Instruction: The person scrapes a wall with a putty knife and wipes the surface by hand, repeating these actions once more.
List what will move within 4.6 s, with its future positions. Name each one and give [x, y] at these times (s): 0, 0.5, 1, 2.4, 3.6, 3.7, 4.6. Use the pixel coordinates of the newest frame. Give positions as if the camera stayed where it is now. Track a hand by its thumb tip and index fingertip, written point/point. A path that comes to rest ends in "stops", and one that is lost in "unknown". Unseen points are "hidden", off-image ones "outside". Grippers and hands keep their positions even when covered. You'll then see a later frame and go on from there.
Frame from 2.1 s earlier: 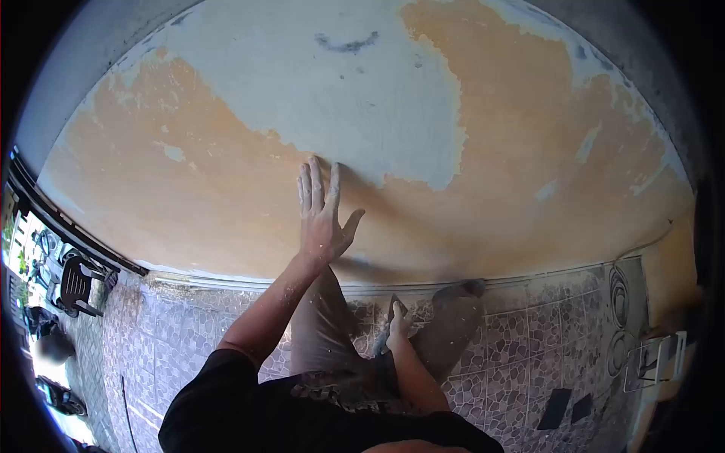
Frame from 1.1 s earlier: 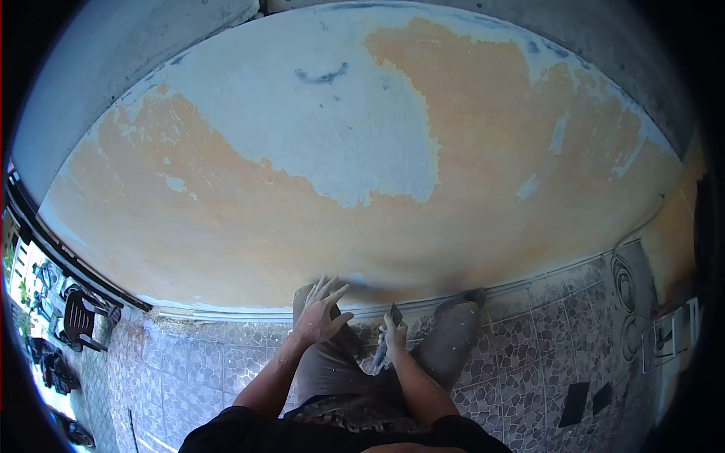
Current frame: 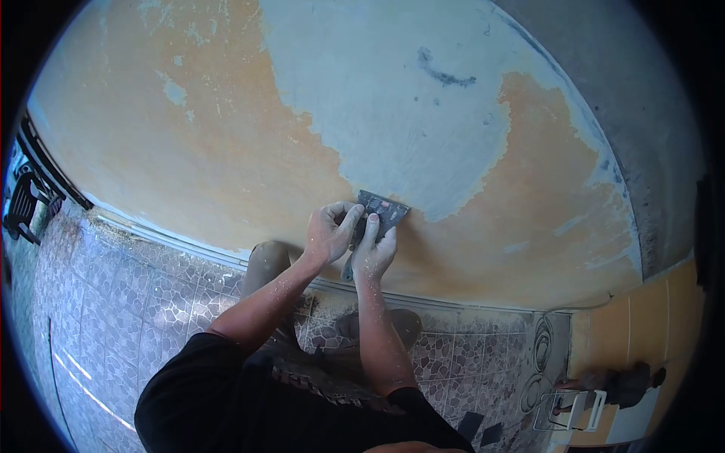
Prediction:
metal putty knife: [373, 224] [375, 221] [377, 220] [366, 223] [366, 216] [364, 220] [393, 219]
left hand: [359, 210]/[360, 217] [363, 204]/[362, 211] [365, 204]/[364, 211] [355, 208]/[355, 215] [354, 201]/[355, 210] [353, 202]/[353, 211] [386, 204]/[382, 212]
right hand: [376, 214]/[374, 209] [378, 211]/[379, 206] [381, 211]/[382, 206] [367, 216]/[368, 211] [367, 208]/[369, 203] [366, 209]/[369, 204] [400, 208]/[396, 206]

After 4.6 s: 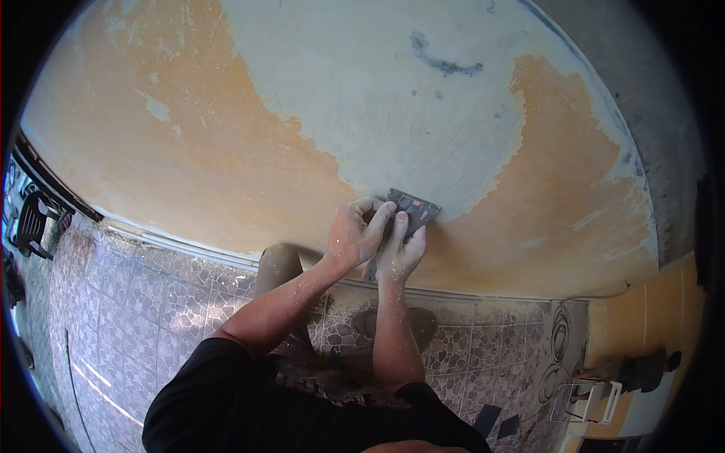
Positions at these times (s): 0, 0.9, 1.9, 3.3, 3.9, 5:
metal putty knife: [400, 222] [399, 220] [412, 227] [400, 286] [368, 298] [375, 299]
left hand: [392, 206]/[389, 214] [390, 202]/[386, 215] [403, 206]/[398, 221] [310, 227]/[310, 224] [284, 208]/[272, 175] [339, 242]/[344, 204]
right hand: [407, 210]/[403, 207] [401, 210]/[398, 205] [418, 213]/[410, 209] [407, 272]/[400, 274] [370, 287]/[369, 291] [377, 290]/[378, 293]

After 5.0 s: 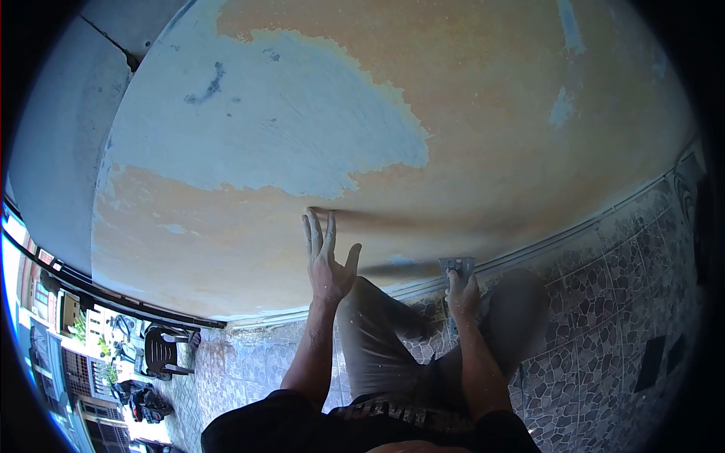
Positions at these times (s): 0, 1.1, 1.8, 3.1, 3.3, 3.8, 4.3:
left hand: [355, 245]/[329, 211] [358, 240]/[339, 206] [352, 215]/[310, 179] [330, 239]/[302, 204] [335, 243]/[309, 208] [336, 243]/[312, 209] unknown

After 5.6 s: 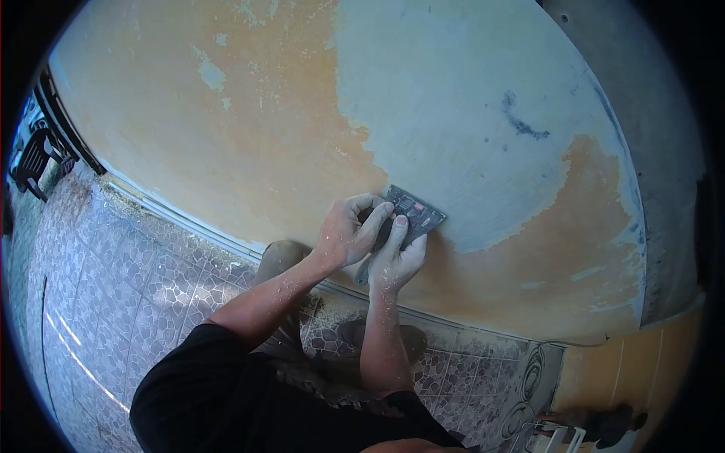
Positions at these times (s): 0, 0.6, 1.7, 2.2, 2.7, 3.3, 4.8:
metal putty knife: [400, 223] [401, 222] [424, 265] [422, 260] [422, 259] [419, 259] [412, 259]
left hand: [386, 206]/[385, 218] [387, 205]/[387, 212] [420, 250]/[415, 258] [418, 246]/[412, 252] [418, 243]/[410, 246] [418, 241]/[410, 244] [411, 243]/[402, 249]
right hand: [407, 215]/[408, 208] [402, 216]/[401, 210] [432, 257]/[435, 250] [429, 253]/[431, 247] [429, 249]/[429, 242] [429, 246]/[430, 241] [419, 246]/[420, 241]

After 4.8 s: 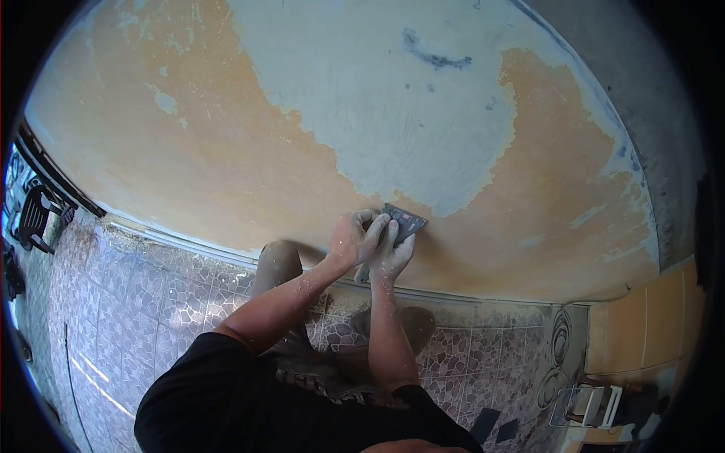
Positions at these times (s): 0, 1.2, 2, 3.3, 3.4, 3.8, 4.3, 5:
metal putty knife: [391, 233] [407, 223] [400, 225] [402, 228] [406, 226] [408, 223] [398, 228] [399, 230]
left hand: [385, 217]/[379, 225] [399, 210]/[392, 215] [391, 208]/[387, 212] [396, 212]/[388, 219] [397, 209]/[388, 216] [399, 209]/[392, 215] [390, 213]/[383, 218] [394, 212]/[386, 218]
right hand: [395, 219]/[398, 214] [409, 210]/[412, 206] [403, 211]/[406, 206] [407, 213]/[409, 209] [411, 210]/[412, 206] [409, 211]/[411, 208] [403, 214]/[404, 210] [404, 214]/[407, 209]

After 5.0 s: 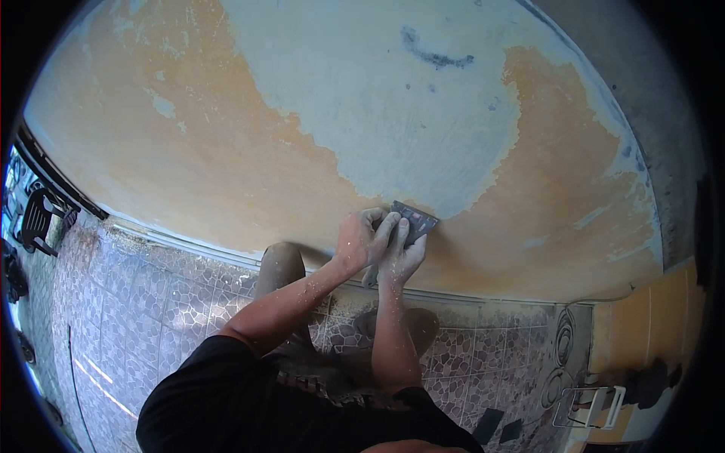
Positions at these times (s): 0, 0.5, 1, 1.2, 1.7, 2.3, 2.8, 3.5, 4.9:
metal putty knife: [402, 232] [404, 228] [400, 230] [398, 231] [402, 227] [405, 227] [399, 228] [396, 233] [384, 233]
left hand: [397, 214]/[389, 220] [394, 214]/[389, 227] [392, 209]/[384, 222] [392, 213]/[387, 225] [394, 210]/[390, 222] [394, 212]/[392, 219] [394, 212]/[390, 219] [390, 215]/[385, 224] [377, 218]/[372, 228]
right hand: [407, 216]/[410, 211] [406, 216]/[408, 211] [409, 214]/[409, 210] [402, 217]/[405, 212] [404, 214]/[406, 211] [407, 213]/[409, 210] [404, 213]/[406, 211] [402, 216]/[405, 213] [388, 220]/[390, 217]

